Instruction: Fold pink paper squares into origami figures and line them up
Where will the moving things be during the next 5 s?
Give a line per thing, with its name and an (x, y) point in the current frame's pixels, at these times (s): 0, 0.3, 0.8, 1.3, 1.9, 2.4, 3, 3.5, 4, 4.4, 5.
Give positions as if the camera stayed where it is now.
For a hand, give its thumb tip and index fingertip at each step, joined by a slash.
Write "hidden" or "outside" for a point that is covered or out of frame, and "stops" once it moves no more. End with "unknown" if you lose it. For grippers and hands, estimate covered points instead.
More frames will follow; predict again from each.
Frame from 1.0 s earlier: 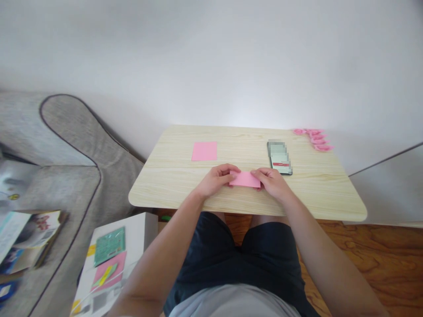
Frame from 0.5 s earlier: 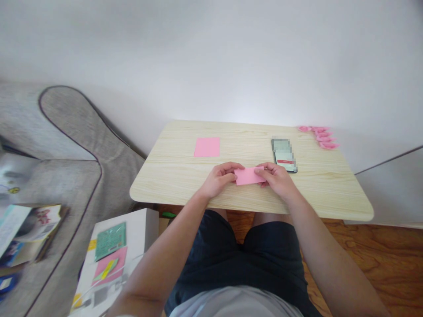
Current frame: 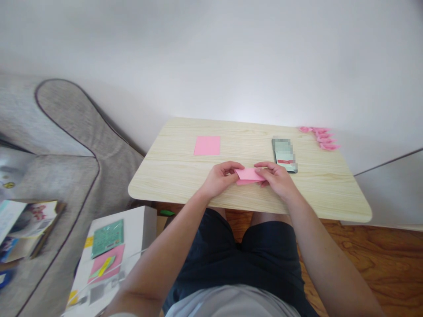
folded pink paper: (250, 176) (251, 177) (250, 177) (251, 177) (251, 175) (251, 176) (247, 181) (241, 179) (242, 179) (243, 183) (246, 185)
left hand: (239, 177)/(244, 169) (236, 176)/(243, 172) (237, 175)/(242, 171) (235, 176)/(243, 172) (239, 174)/(240, 172) (239, 174)/(241, 167) (239, 177)/(246, 177) (232, 179)/(237, 176) (237, 191)/(239, 190) (248, 196)/(247, 198) (240, 193)/(236, 193)
right hand: (256, 170)/(254, 167) (258, 167)/(254, 168) (256, 175)/(255, 168) (258, 175)/(256, 168) (258, 173)/(260, 178) (258, 173)/(259, 176) (250, 174)/(249, 173) (245, 191)/(244, 188) (254, 185)/(249, 183) (255, 198)/(252, 195) (257, 192)/(257, 194)

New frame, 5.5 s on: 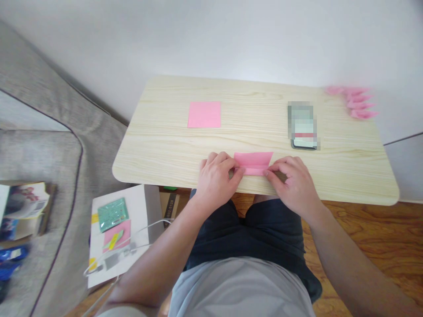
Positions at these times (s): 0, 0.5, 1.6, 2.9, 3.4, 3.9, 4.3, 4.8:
folded pink paper: (253, 164) (251, 161) (251, 160) (249, 158) stops
left hand: (243, 169)/(238, 172) (243, 169)/(236, 173) (239, 167)/(233, 169) (240, 166)/(232, 170) (239, 164)/(232, 169) (239, 164)/(232, 168) (240, 163)/(232, 168) (239, 162)/(231, 165)
right hand: (267, 172)/(268, 173) (266, 168)/(267, 171) (265, 165)/(266, 166) (263, 163)/(266, 165) (263, 160)/(268, 164) stops

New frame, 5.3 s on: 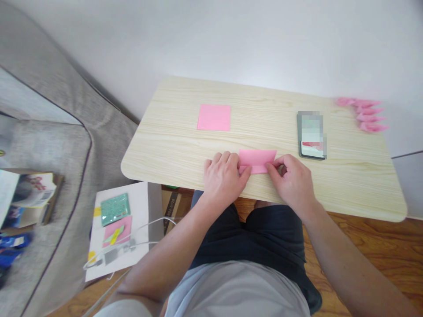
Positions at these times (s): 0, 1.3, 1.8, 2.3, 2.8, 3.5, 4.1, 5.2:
left hand: (246, 167)/(238, 169) (249, 169)/(248, 160) (249, 168)/(246, 164) (244, 171)/(252, 167) (252, 175)/(252, 165) (248, 177)/(248, 178) (248, 173)/(246, 175) (250, 175)/(246, 172)
right hand: (269, 165)/(273, 167) (266, 173)/(265, 170) (265, 171)/(265, 167) (268, 173)/(266, 169) (269, 173)/(269, 162) (271, 177)/(270, 177) (271, 173)/(273, 174) (271, 172)/(273, 174)

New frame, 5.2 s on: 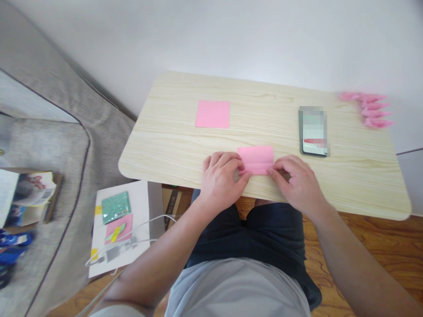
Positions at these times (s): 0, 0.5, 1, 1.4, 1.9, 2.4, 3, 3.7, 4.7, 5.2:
folded pink paper: (255, 160) (255, 159) (255, 159) (255, 159) (255, 159) (255, 159) (255, 160) (254, 161) (260, 185) (259, 186)
left hand: (249, 173)/(245, 170) (245, 167)/(243, 168) (244, 166)/(243, 168) (244, 167)/(243, 168) (245, 167)/(243, 168) (244, 167)/(248, 165) (246, 170)/(247, 164) (244, 168)/(245, 167) (243, 185)/(251, 189) (249, 199)/(250, 195)
right hand: (271, 170)/(272, 172) (268, 166)/(272, 169) (268, 165)/(270, 167) (267, 165)/(271, 167) (268, 165)/(271, 166) (270, 164)/(271, 161) (250, 187)/(253, 169) (240, 199)/(251, 170) (261, 203)/(256, 203) (255, 187)/(252, 182)

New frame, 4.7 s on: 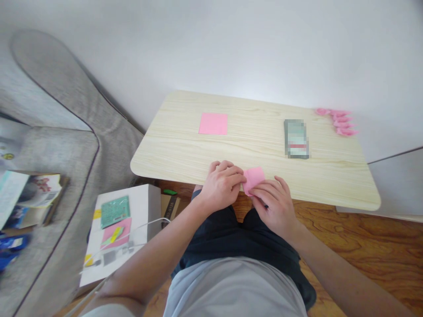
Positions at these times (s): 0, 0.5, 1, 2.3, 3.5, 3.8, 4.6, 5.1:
left hand: (240, 180)/(246, 184) (245, 191)/(245, 188) (241, 183)/(242, 185) (242, 177)/(241, 173) (245, 180)/(243, 175) (243, 181)/(244, 176) (242, 193)/(245, 190) (244, 191)/(246, 189)
right hand: (255, 195)/(250, 194) (249, 180)/(247, 176) (250, 179)/(248, 170) (249, 171)/(244, 172) (255, 189)/(251, 179) (245, 204)/(249, 182) (257, 194)/(256, 180) (255, 192)/(253, 190)

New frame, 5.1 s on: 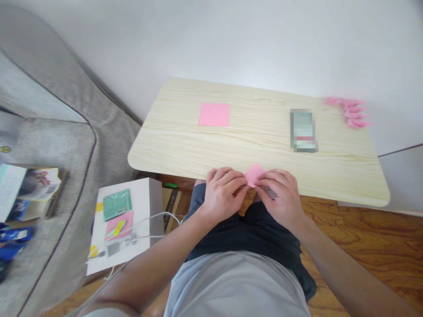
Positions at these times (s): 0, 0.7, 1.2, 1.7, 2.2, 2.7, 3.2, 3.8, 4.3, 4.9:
left hand: (247, 186)/(248, 184) (247, 180)/(246, 180) (247, 180)/(245, 181) (251, 188)/(252, 184) (255, 179)/(252, 181) (254, 177)/(252, 172) (255, 169)/(250, 172) (253, 169)/(250, 172) (250, 169)/(247, 171) (248, 174)/(252, 171)
right hand: (259, 187)/(256, 185) (259, 180)/(262, 181) (260, 181)/(263, 181) (260, 186)/(258, 184) (264, 181)/(264, 182) (264, 175)/(266, 180) (263, 170)/(267, 175) (266, 173)/(266, 174) (265, 169)/(267, 173) (267, 174)/(267, 171)

